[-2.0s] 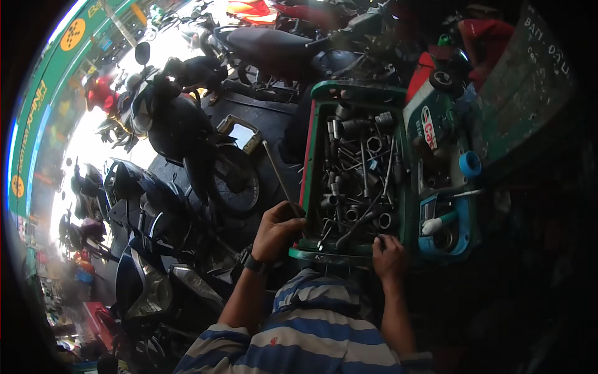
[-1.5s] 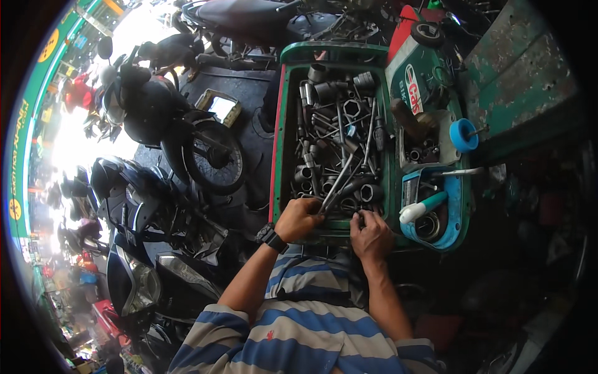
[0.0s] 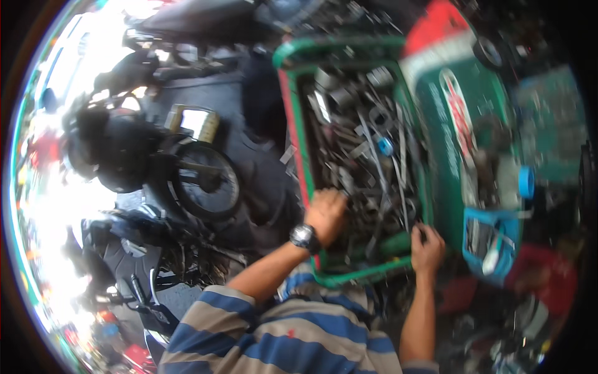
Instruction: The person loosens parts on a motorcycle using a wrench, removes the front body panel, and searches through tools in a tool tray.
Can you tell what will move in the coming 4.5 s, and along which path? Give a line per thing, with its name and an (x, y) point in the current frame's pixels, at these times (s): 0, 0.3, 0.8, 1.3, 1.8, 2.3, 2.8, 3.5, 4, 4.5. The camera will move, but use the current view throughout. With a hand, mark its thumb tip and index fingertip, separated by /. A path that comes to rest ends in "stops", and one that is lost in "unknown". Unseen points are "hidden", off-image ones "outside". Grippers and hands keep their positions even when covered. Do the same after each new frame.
deep steel socket: hidden (272, 168) (49, 183) (50, 186) (58, 180) (79, 174) (122, 171) (330, 182) (375, 210) (382, 219)
left hand: (347, 217)/(345, 203) (256, 164)/(263, 145) (45, 200)/(50, 173) (44, 213)/(49, 179) (47, 207)/(53, 168) (65, 193)/(71, 165) (107, 184)/(114, 155) (336, 203)/(327, 172) (377, 224)/(374, 202) (381, 234)/(382, 212)
right hand: (419, 231)/(421, 228) (431, 237)/(434, 235) (431, 228)/(434, 225) stops

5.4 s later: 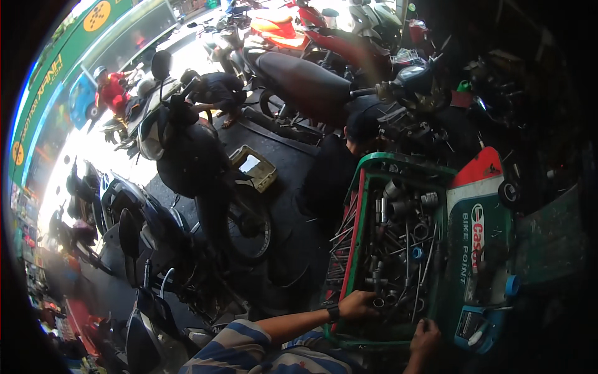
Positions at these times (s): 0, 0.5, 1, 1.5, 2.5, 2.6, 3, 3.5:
deep steel socket: (377, 303) (372, 288) (365, 277) (366, 275) (382, 288) (385, 280) (371, 289) (371, 289)
left hand: (375, 312)/(379, 295) (372, 297)/(368, 287) (366, 277)/(362, 279) (361, 274)/(360, 267) (370, 290)/(369, 274) (372, 281)/(369, 267) (362, 238)/(357, 236) (339, 261)/(336, 263)
right hand: (421, 318)/(423, 319) (420, 317)/(422, 315) (419, 312)/(421, 311) (413, 309)/(414, 308) stops

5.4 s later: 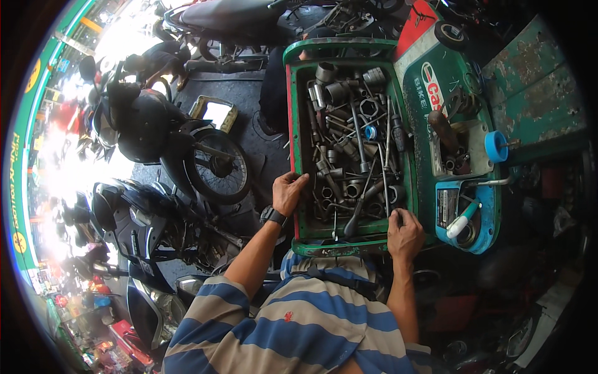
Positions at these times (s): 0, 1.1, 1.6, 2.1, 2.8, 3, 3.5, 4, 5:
long steel socket wrench: (360, 137) (360, 137) (360, 137) (360, 137) (360, 137) (360, 137) (360, 137) (358, 119) (358, 119)
left hand: (306, 174)/(304, 180) (308, 174)/(306, 181) (305, 173)/(304, 180) (306, 173)/(304, 180) (342, 194)/(339, 189) (349, 197)/(345, 184) (351, 201)/(342, 188) (375, 163)/(372, 145) (385, 131)/(385, 117)
right hand: (397, 212)/(399, 211) (398, 212)/(400, 211) (396, 210)/(398, 209) (397, 211)/(400, 208) (405, 207)/(410, 204) (404, 206)/(410, 205) (403, 211)/(408, 211) stops

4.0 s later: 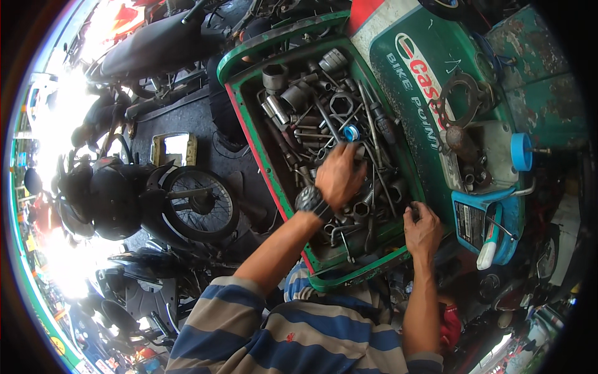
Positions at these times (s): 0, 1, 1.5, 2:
left hand: (365, 167)/(356, 147) (364, 123)/(358, 107) (361, 120)/(361, 107) (364, 126)/(365, 121)

